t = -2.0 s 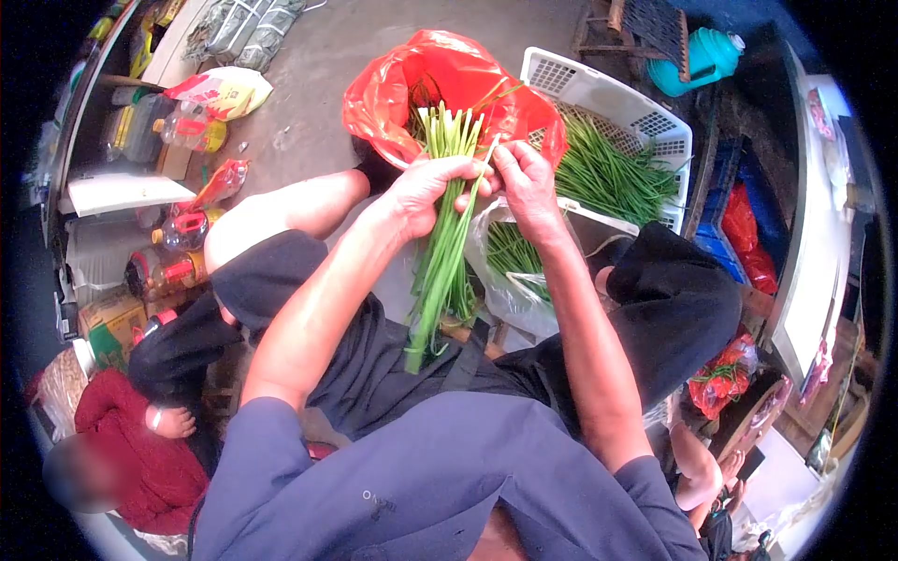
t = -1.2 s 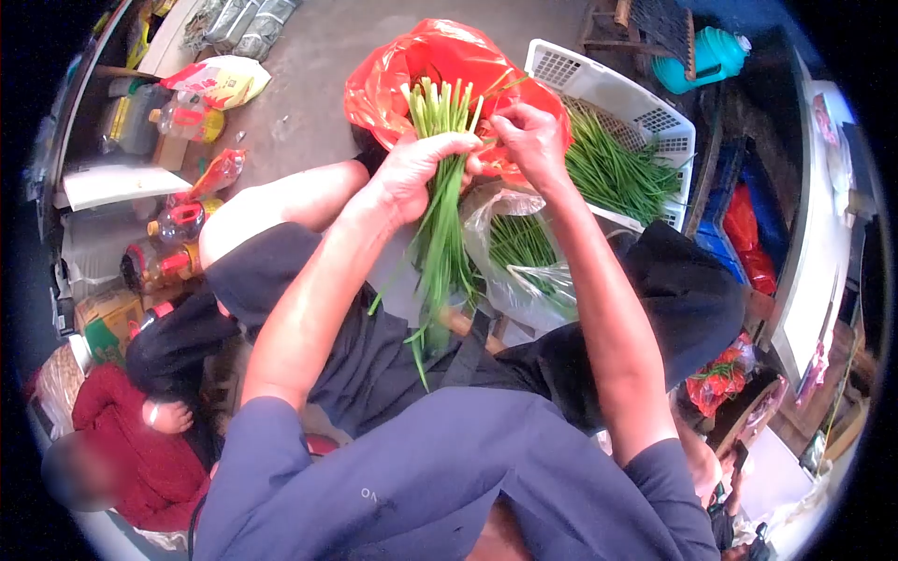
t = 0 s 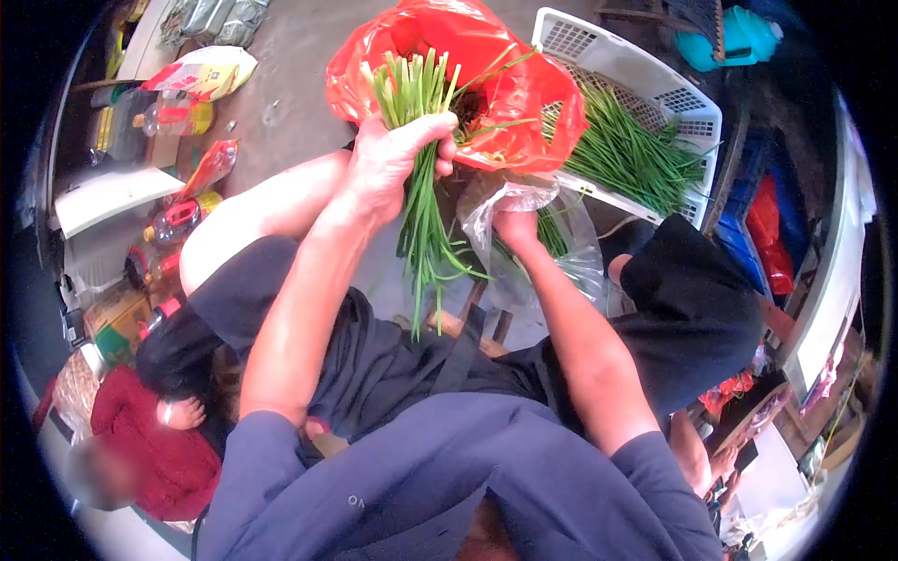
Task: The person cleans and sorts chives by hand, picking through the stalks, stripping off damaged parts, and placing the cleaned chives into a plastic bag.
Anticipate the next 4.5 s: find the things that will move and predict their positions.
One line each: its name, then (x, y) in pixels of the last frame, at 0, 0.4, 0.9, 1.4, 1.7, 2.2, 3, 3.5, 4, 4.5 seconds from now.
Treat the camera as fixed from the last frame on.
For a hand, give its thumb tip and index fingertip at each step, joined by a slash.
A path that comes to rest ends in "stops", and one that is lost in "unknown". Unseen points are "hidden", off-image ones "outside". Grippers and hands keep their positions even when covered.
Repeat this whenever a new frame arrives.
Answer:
bunch of green chives: (424, 161) (429, 187) (470, 231) (462, 217) (463, 216) (463, 217) (456, 212) (420, 212) (428, 209) (441, 210)
single chive stalk: hidden (531, 255) (508, 256) (498, 237) (504, 240) (499, 239) (469, 249) (446, 243) (461, 230) (468, 243)
left hand: (452, 117)/(448, 118) (472, 139)/(464, 134) (524, 213)/(528, 193) (510, 192)/(506, 173) (514, 196)/(508, 177) (518, 195)/(511, 173) (500, 192)/(496, 177) (462, 179)/(457, 168) (467, 165)/(466, 158) (482, 172)/(489, 163)
right hand: (491, 204)/(497, 189) (512, 228)/(519, 232) (542, 167)/(530, 182) (523, 172)/(513, 175) (527, 169)/(517, 166) (525, 162)/(520, 175) (524, 161)/(522, 167) (546, 80)/(543, 78) (487, 122)/(479, 128) (497, 140)/(484, 150)

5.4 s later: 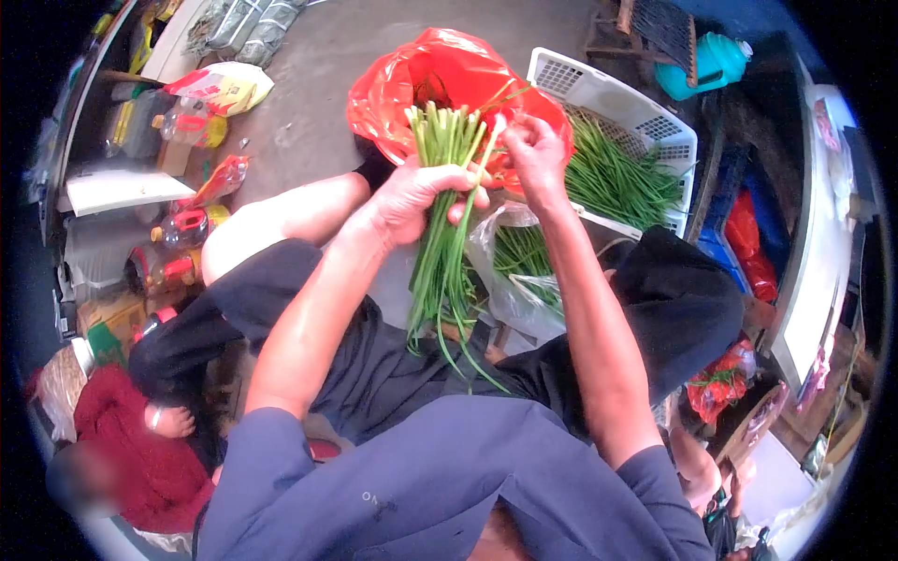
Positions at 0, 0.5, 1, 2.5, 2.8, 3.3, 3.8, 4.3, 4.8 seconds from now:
bunch of green chives: (445, 210) (450, 200) (452, 183) (428, 217) (428, 216) (445, 238) (468, 248) (460, 241) (450, 235)
single chive stalk: (462, 231) (463, 208) (463, 193) hidden hidden hidden hidden hidden hidden
single chive stalk: hidden hidden hidden hidden hidden (535, 246) (508, 250) (489, 243) (467, 244)
left hand: (473, 177)/(481, 178) (470, 157)/(479, 157) (474, 150)/(478, 149) (463, 216)/(454, 219) (463, 217)/(455, 216) (478, 247)/(475, 243) (510, 234)/(511, 216) (504, 221)/(504, 206) (488, 217)/(489, 203)
right hand: (506, 128)/(511, 122) (524, 211)/(527, 231) (483, 251)/(486, 256) (487, 226)/(490, 213) (487, 228)/(488, 220) (527, 225)/(528, 225) (544, 206)/(533, 198) (517, 206)/(509, 207) (544, 192)/(539, 196)

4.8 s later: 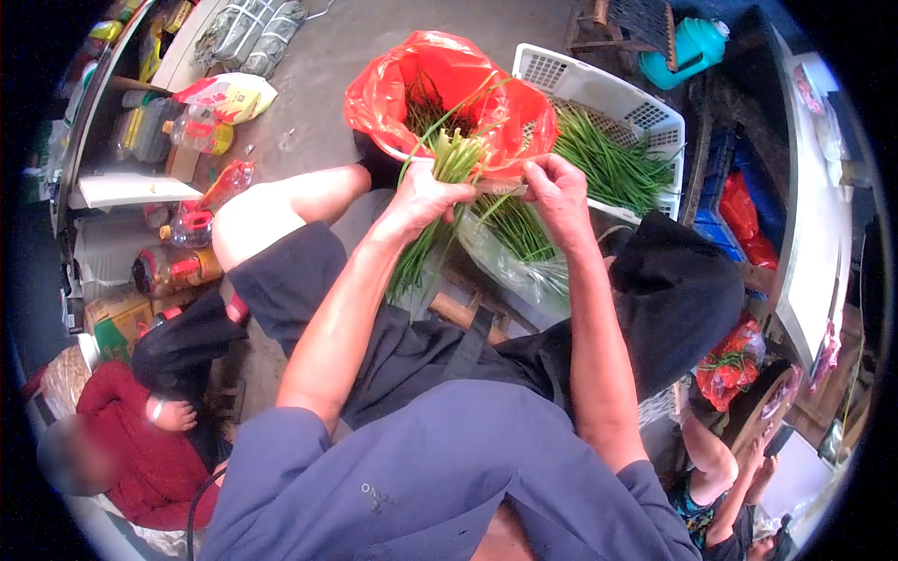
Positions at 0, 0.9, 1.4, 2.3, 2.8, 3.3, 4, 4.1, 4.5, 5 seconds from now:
bunch of green chives: (438, 208) (435, 206) (440, 211) (433, 202) (427, 189) (432, 175) (436, 173) (437, 172) (438, 179) (440, 188)
single chive stalk: (456, 217) (456, 213) (462, 217) (457, 203) (442, 188) (444, 175) hidden hidden hidden hidden
left hand: (473, 188)/(474, 176) (465, 170)/(468, 162) (472, 177)/(477, 171) (460, 168)/(468, 162) (442, 150)/(446, 147) (448, 147)/(450, 146) unknown
right hand: (527, 165)/(523, 170) (475, 146)/(468, 154) (484, 156)/(474, 164) (468, 112)/(467, 106) (501, 223)/(505, 230) (471, 220)/(471, 206) (475, 216)/(478, 213) (478, 212)/(482, 209) (470, 223)/(476, 218) (499, 220)/(502, 211)

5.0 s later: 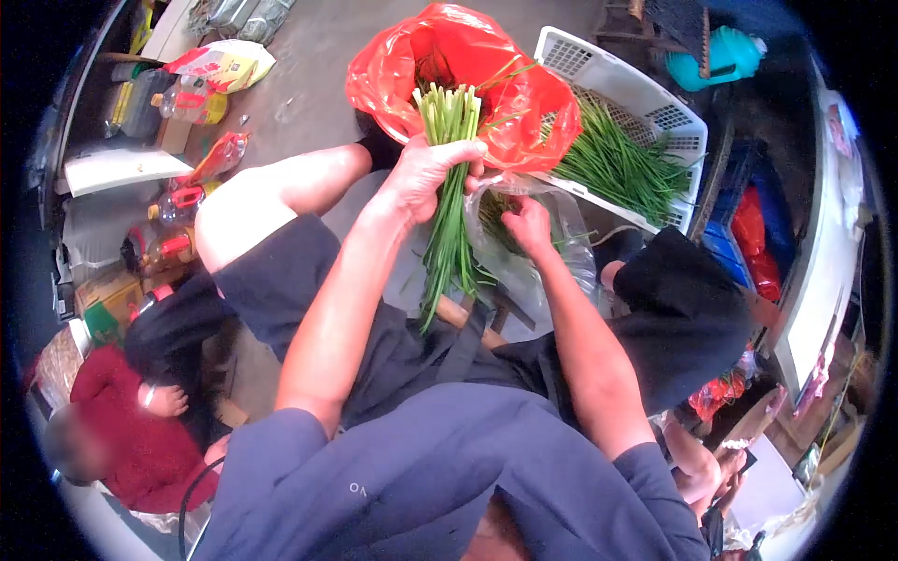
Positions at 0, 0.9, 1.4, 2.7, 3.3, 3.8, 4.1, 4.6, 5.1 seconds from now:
bunch of green chives: (450, 189) (446, 196) (446, 190) (457, 208) (458, 206) (454, 206) (457, 207) (445, 203) (444, 197)
single chive stalk: hidden hidden hidden (491, 220) (480, 224) (487, 212) (480, 222) (464, 221) (464, 238)
left hand: (483, 147)/(478, 144) (477, 151)/(473, 151) (478, 149)/(474, 149) (508, 175)/(509, 163) (506, 171)/(506, 159) (500, 168)/(504, 160) (506, 176)/(508, 162) (495, 171)/(493, 161) (483, 153)/(488, 146)
right hand: (506, 214)/(510, 203) (479, 238)/(481, 225) (474, 238)/(477, 232) (537, 154)/(519, 172) (516, 165)/(510, 166) (521, 160)/(510, 161) (514, 168)/(508, 169) (535, 126)/(530, 127) (510, 110)/(498, 118)

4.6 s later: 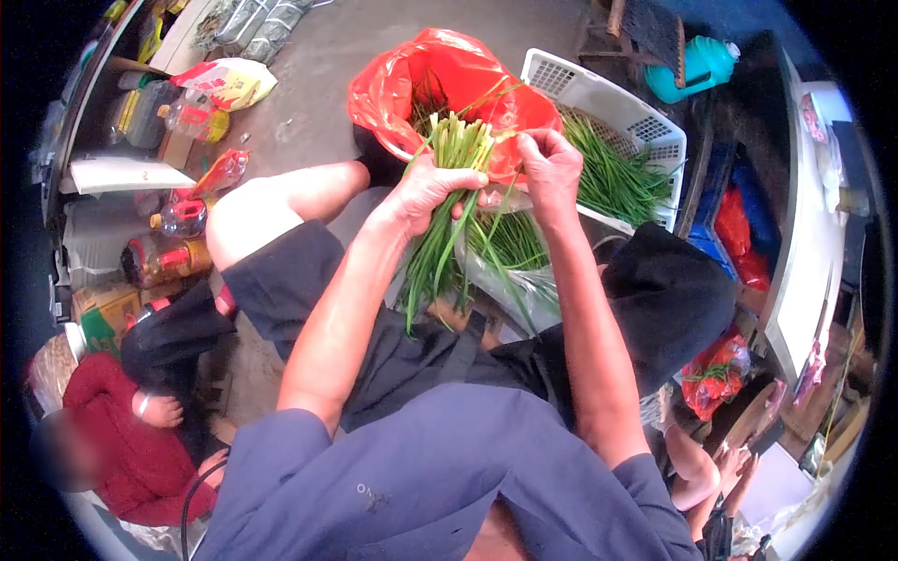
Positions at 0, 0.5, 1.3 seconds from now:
left hand: (488, 176)/(486, 168) (477, 160)/(481, 155) (479, 164)/(486, 160)
right hand: (523, 137)/(518, 138) (499, 123)/(489, 131) (492, 144)/(484, 157)

